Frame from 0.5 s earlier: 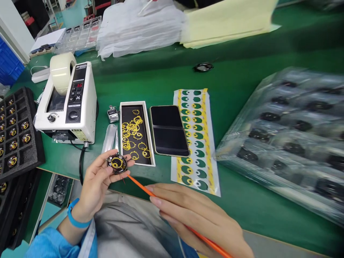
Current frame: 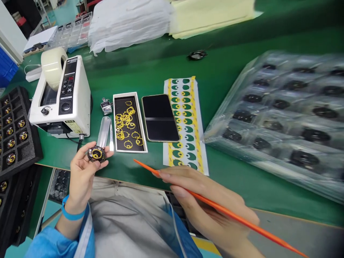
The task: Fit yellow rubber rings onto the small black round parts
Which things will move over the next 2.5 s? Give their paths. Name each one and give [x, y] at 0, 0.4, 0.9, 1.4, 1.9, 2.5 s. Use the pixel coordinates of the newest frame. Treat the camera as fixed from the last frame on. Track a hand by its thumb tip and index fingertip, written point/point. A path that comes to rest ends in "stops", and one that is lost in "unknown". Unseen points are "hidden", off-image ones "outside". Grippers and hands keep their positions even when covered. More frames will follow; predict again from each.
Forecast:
orange plastic spudger: [207, 202] [225, 211] [251, 214] [328, 212] [320, 205] [272, 185]
black round part with yellow ring: [97, 154] [98, 154] [88, 155] [95, 151] [103, 150] [101, 158]
left hand: [103, 159]/[95, 144] [102, 159]/[96, 143] [94, 159]/[87, 143] [101, 156]/[93, 139] [107, 156]/[102, 139] [107, 163]/[100, 147]
right hand: [168, 183]/[156, 179] [186, 192]/[165, 189] [246, 208]/[195, 203] [276, 193]/[222, 193] [275, 188]/[224, 189] [249, 175]/[213, 180]

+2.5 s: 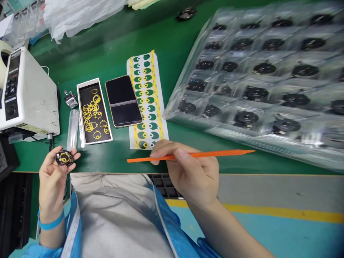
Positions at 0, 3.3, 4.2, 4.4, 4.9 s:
orange plastic spudger: [191, 156] [67, 184] [94, 115] [95, 113] [102, 110]
black round part with yellow ring: [64, 158] [29, 169] [73, 106] [81, 107] [87, 111]
left hand: [70, 162]/[62, 147] [30, 178]/[28, 156] [83, 104]/[81, 100] [88, 115]/[86, 97] [91, 120]/[92, 100]
right hand: [176, 149]/[152, 159] [69, 173]/[50, 183] [88, 101]/[85, 108] [88, 104]/[87, 109] [96, 110]/[93, 116]

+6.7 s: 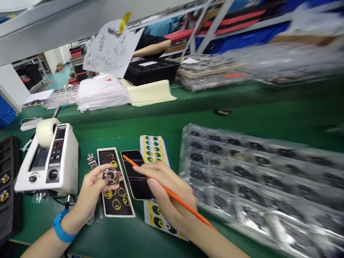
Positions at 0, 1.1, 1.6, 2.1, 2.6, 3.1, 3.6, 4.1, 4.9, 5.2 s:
orange plastic spudger: [167, 191] hidden [234, 129] [239, 126] [128, 167] [144, 191] [141, 170] [137, 173] [129, 175] [129, 173]
black round part with yellow ring: [111, 176] [112, 178] [112, 177] [112, 177] [107, 175] [119, 187] [117, 176] [118, 177] [114, 179] [115, 181]
black oval plastic cover: hidden hidden hidden hidden [114, 173] [123, 195] [121, 177] [121, 178] [120, 179] [121, 181]
left hand: [113, 177]/[113, 166] [116, 179]/[115, 169] [116, 180]/[116, 168] [116, 179]/[117, 166] [117, 178]/[117, 179] [123, 185]/[124, 191] [122, 183]/[117, 161] [124, 183]/[121, 167] [120, 177]/[116, 172] [121, 179]/[118, 175]

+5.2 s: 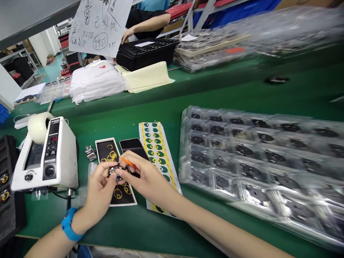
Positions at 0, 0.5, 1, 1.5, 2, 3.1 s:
orange plastic spudger: [129, 163] [142, 199] [139, 181] stops
black round part with yellow ring: [115, 173] [107, 173] [112, 174] [112, 174] [112, 175] [108, 171]
black oval plastic cover: [121, 172] [117, 179] [118, 179] [115, 175] [116, 176] [113, 172]
left hand: [120, 171]/[117, 166] [115, 170]/[106, 172] [123, 174]/[114, 168] [120, 177]/[116, 170] [118, 174]/[111, 172] [118, 169]/[114, 170]
right hand: [119, 167]/[127, 175] [121, 186]/[113, 184] [123, 171]/[117, 174] [124, 173]/[117, 176] [122, 171]/[118, 174] [119, 169]/[127, 185]

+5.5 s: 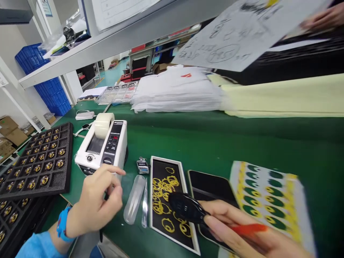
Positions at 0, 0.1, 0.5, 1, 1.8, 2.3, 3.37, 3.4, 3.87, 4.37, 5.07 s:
orange plastic spudger: hidden [246, 220] [241, 206] [232, 204] [229, 207] [208, 213] [203, 148] [203, 151] [246, 208] [307, 208] [225, 211]
black round part with yellow ring: hidden [187, 205] [189, 201] [184, 199] [183, 194] [169, 203] [226, 148] stops
black oval plastic cover: hidden [189, 205] [191, 201] [186, 199] [184, 194] [171, 203] [226, 148] stops
black round part with yellow ring: hidden hidden hidden hidden hidden hidden [61, 164] [61, 164] [62, 150] [96, 184] [160, 180]
left hand: [119, 182]/[120, 195] [151, 195]/[146, 209] [189, 197]/[174, 208] [182, 194]/[172, 207] [164, 177]/[167, 185] [203, 227]/[203, 210] [59, 161]/[61, 160] [59, 158]/[60, 157] [63, 151]/[61, 152] [116, 189]/[116, 190] [160, 180]/[162, 171]

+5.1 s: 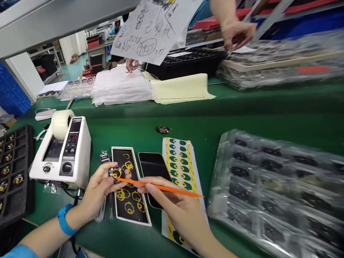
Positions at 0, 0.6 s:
orange plastic spudger: [160, 188] [151, 213]
right hand: [145, 183]/[135, 183] [147, 210]/[128, 198]

